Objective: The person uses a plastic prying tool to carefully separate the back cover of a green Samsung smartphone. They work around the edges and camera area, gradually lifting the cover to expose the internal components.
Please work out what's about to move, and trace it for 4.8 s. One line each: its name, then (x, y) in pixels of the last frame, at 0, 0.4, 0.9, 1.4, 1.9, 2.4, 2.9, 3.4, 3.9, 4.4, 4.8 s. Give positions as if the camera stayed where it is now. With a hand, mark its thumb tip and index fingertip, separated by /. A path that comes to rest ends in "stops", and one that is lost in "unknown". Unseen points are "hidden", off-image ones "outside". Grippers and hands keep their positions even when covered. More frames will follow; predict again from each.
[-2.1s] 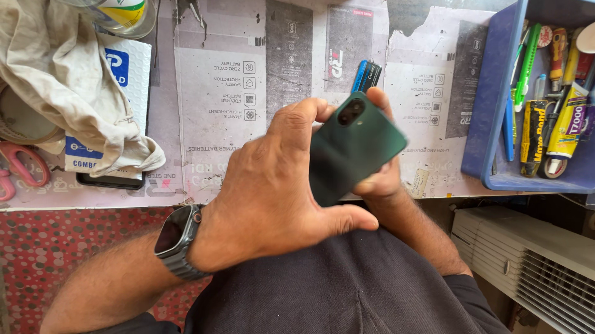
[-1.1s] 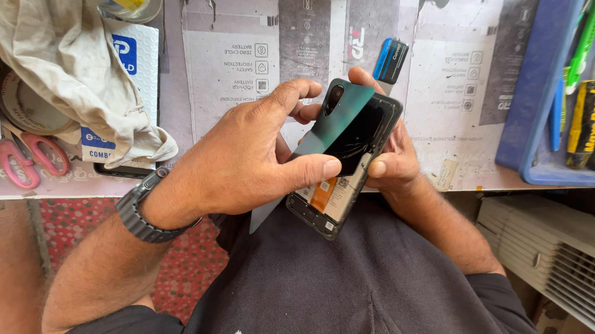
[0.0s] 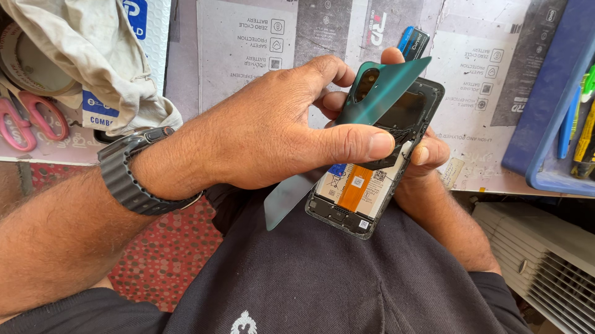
smartphone body: (376, 153) (367, 148) (358, 121) (356, 120) (339, 128) (342, 124) (338, 122) (339, 96) (320, 112) (310, 107) (310, 108)
green phone back cover: (344, 141) (339, 142) (358, 121) (359, 125) (346, 134) (351, 133) (343, 129) (342, 98) (320, 110) (310, 107) (312, 107)
left hand: (374, 151)/(350, 83) (366, 149)/(342, 80) (375, 139)/(333, 57) (324, 67)/(377, 83) (317, 67)/(370, 78) (315, 64)/(359, 83) (298, 57)/(359, 66) (289, 70)/(319, 40) (264, 109)/(266, 85) (302, 115)/(293, 92) (307, 99)/(289, 89)
right hand: (419, 154)/(391, 53) (412, 148)/(384, 54) (359, 98)/(358, 58) (350, 95)/(409, 31) (393, 115)/(387, 81) (361, 127)/(351, 101) (366, 133)/(352, 117) (369, 133)/(369, 109) (351, 95)/(347, 84) (336, 63)/(348, 62) (374, 99)/(403, 90)

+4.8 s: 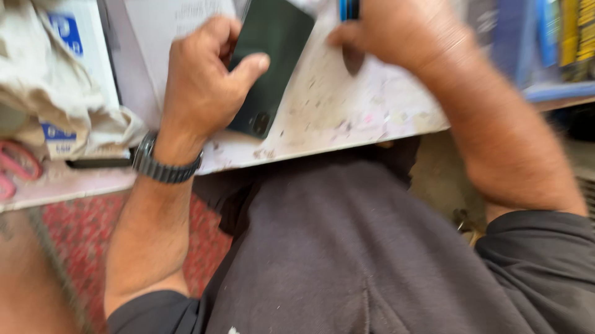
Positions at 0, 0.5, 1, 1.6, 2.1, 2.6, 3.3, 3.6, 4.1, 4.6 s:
smartphone body: (266, 67) (258, 60) (258, 47) (257, 48) (257, 41) (262, 47) (264, 52) (266, 56) (268, 65) (269, 52)
green phone back cover: (268, 65) (258, 58) (258, 42) (256, 41) (255, 36) (265, 43) (267, 49) (268, 53) (268, 62) (241, 51)
pry tool with blue and black handle: (353, 23) (349, 31) (359, 52) (354, 60) (347, 65) (350, 82) (339, 92) (333, 94) (330, 98) (397, 65)
left hand: (260, 58)/(238, 53) (252, 48)/(240, 43) (254, 44)/(237, 41) (252, 45)/(237, 37) (257, 43)/(236, 29) (274, 48)/(247, 36) (276, 53)/(250, 40) (275, 54)/(252, 38) (273, 56)/(252, 37) (221, 33)/outside
right hand: (334, 41)/(363, 23) (349, 38)/(358, 35) (339, 59)/(334, 60) (334, 65)/(332, 60) (316, 82)/(309, 87) (322, 97)/(314, 110) (320, 104)/(315, 115) (315, 107)/(307, 112) (313, 116)/(316, 132) (371, 94)/(374, 81)

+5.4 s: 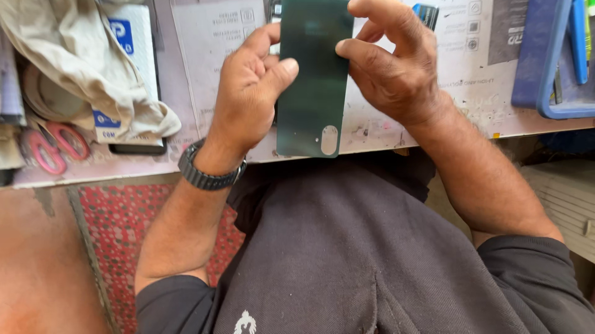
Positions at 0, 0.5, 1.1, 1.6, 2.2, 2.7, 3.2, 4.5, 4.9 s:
smartphone body: (298, 60) (298, 56) (298, 56) (298, 56) (298, 56) (300, 57) (303, 55) (290, 75) (290, 81)
green phone back cover: (312, 74) (323, 21) (274, 64) (260, 69) (216, 74) (217, 65) stops
left hand: (295, 63)/(304, 31) (259, 49)/(277, 36) (238, 75)/(256, 73) (244, 77)/(245, 66) (197, 84)/(200, 69) (204, 75)/(173, 42) (304, 122)/(273, 90) (270, 80)/(286, 37) (261, 113)/(293, 47)
right hand: (344, 43)/(345, 42) (339, 76)/(347, 67) (304, 101)/(293, 101) (290, 109)/(281, 104) (326, 61)/(271, 53) (335, 28)/(307, 11) (298, 11)/(321, 7) (318, 92)/(318, 56) (299, 101)/(311, 77)

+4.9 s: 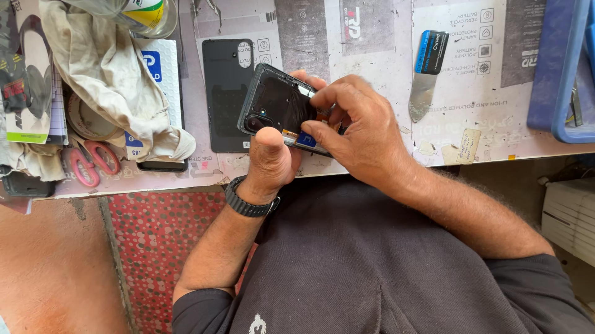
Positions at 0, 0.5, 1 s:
smartphone body: (296, 111) (312, 117) (305, 114)
left hand: (266, 144)/(301, 77) (296, 168)/(319, 83) (287, 162)/(318, 87)
right hand: (306, 127)/(317, 106) (315, 130)/(329, 119) (323, 114)/(331, 100)

